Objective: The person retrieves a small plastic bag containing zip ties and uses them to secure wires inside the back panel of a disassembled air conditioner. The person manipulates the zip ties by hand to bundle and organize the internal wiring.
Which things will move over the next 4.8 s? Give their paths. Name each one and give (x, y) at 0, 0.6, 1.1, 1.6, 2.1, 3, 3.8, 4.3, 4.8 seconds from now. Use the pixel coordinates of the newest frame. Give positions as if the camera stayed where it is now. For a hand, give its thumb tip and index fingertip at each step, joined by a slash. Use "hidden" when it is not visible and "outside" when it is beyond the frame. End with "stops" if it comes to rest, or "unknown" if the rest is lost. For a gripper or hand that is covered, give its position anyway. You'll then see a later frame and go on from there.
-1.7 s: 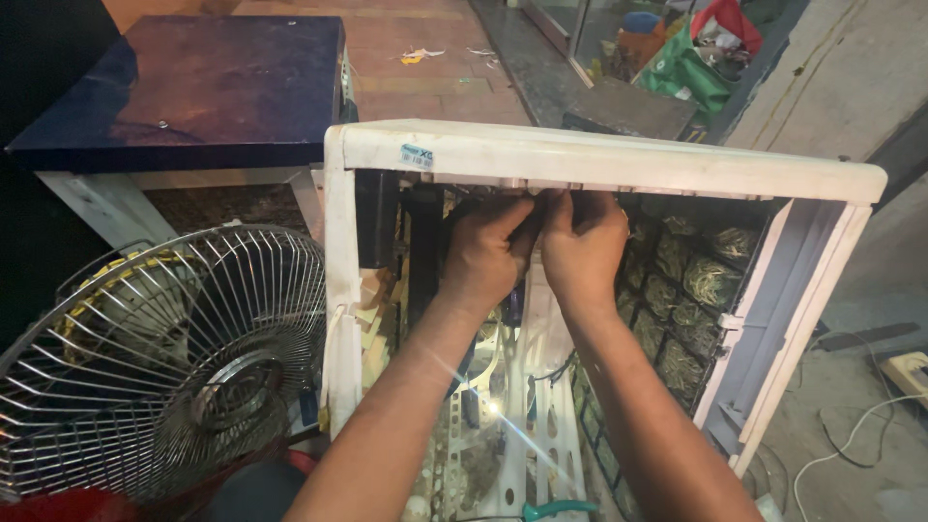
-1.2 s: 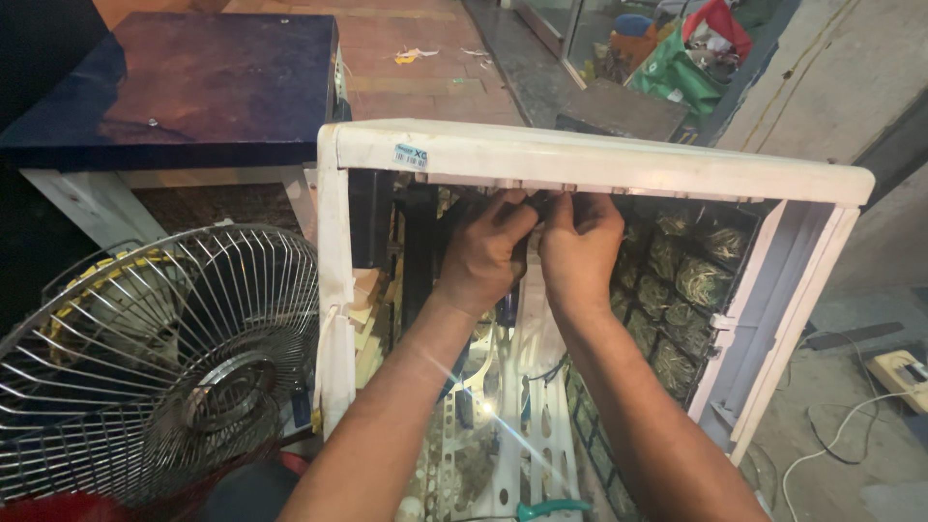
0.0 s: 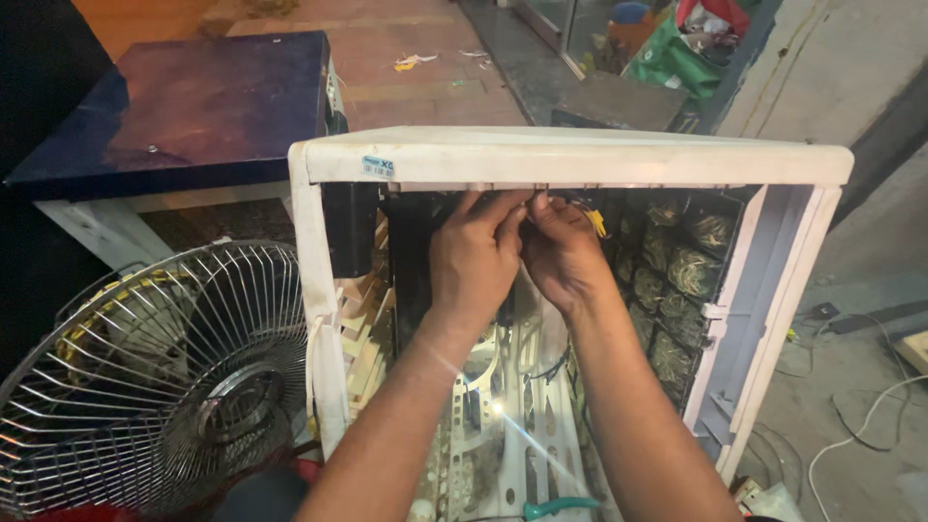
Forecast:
left hand: (523, 209)/(527, 191) (535, 215)/(551, 190) (527, 208)/(539, 197) (519, 221)/(535, 215) (525, 221)/(531, 215) (518, 224)/(527, 184) (528, 224)/(527, 187) (522, 216)/(519, 181) (532, 219)/(539, 192)
right hand: (547, 197)/(533, 204) (543, 203)/(535, 203) (545, 211)/(541, 209) (543, 217)/(541, 204) (534, 209)/(534, 208) (558, 197)/(544, 196) (554, 197)/(539, 192) (547, 220)/(546, 208) (547, 218)/(551, 208)

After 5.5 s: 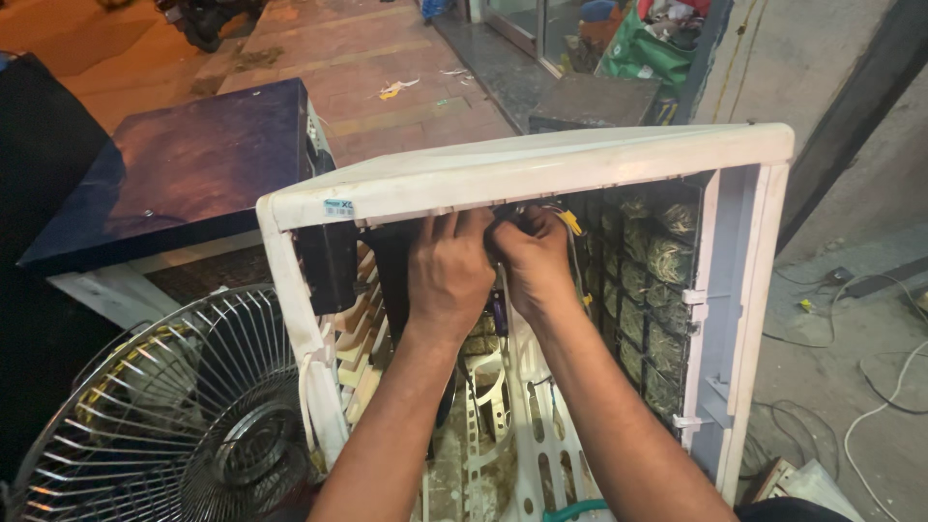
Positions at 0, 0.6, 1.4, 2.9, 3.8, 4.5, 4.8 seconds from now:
left hand: (477, 233)/(484, 210) (478, 223)/(480, 210) (475, 220)/(475, 202) (476, 230)/(483, 212) (479, 216)/(476, 198) (467, 236)/(466, 196) (474, 220)/(472, 206)
right hand: (492, 224)/(498, 217) (510, 232)/(510, 217) (492, 228)/(503, 224) (494, 232)/(505, 219) (500, 220)/(503, 222) (486, 221)/(499, 223) (489, 231)/(504, 224)

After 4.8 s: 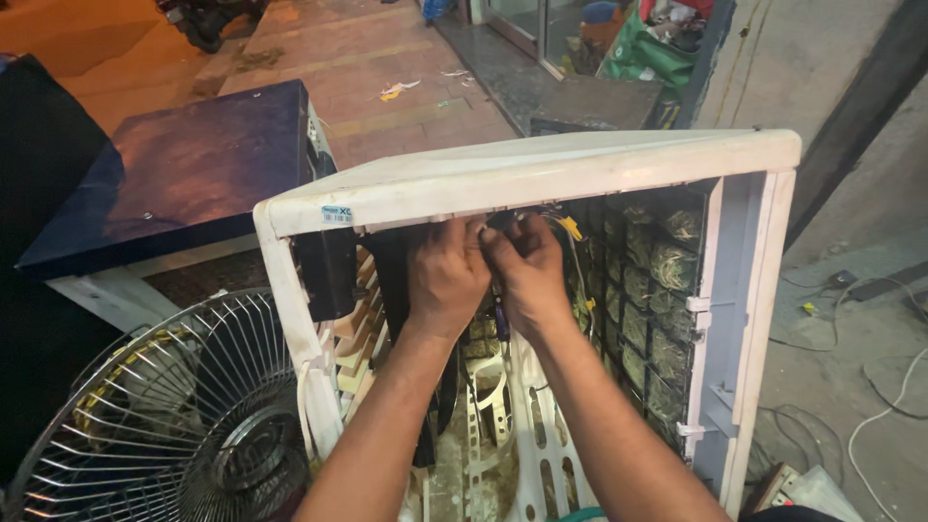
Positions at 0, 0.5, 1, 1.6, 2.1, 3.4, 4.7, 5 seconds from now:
wire bundle with yellow tape: (536, 213) (530, 215) (510, 213) (506, 216) (512, 216) (520, 213) stops
left hand: (475, 224)/(472, 210) (479, 239)/(470, 209) (467, 243)/(467, 203) (464, 233)/(463, 213) (461, 226)/(463, 211) (469, 240)/(454, 218) (486, 260)/(480, 200) (489, 242)/(478, 205)
right hand: (490, 234)/(505, 227) (499, 235)/(504, 221) (481, 243)/(495, 229) (477, 236)/(482, 228) (482, 260)/(485, 253) (496, 217)/(482, 214) (505, 208)/(489, 208) (504, 216)/(488, 203)

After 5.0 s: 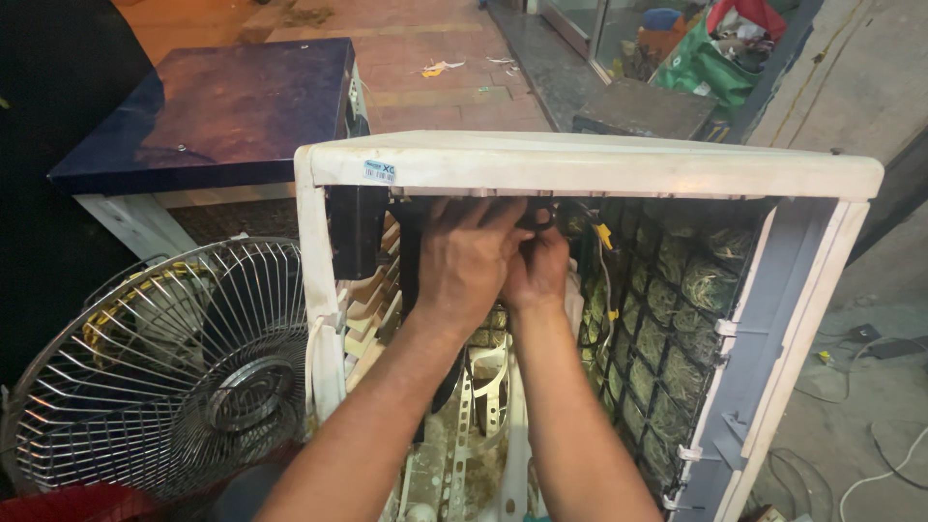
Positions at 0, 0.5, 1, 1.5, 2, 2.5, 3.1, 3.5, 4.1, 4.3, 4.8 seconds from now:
wire bundle with yellow tape: (561, 209) (566, 210) (575, 212) (574, 213) (576, 212) (574, 210) (577, 210) (582, 210) (578, 213) (574, 208) (570, 213)
left hand: (527, 233)/(523, 192) (530, 226)/(515, 196) (535, 225)/(530, 197) (534, 232)/(532, 194) (522, 264)/(518, 216) (528, 233)/(536, 198) (528, 218)/(512, 207) (533, 221)/(522, 206) (534, 219)/(535, 203) (529, 219)/(531, 200) (521, 220)/(527, 203)
right hand: (540, 210)/(525, 194) (539, 208)/(535, 197) (548, 214)/(538, 202) (545, 228)/(549, 226) (547, 227)/(552, 223) (545, 221)/(550, 217) (550, 225)/(544, 213) (547, 226)/(543, 218) (537, 230)/(542, 221) (537, 229)/(537, 222) (533, 229)/(532, 224)

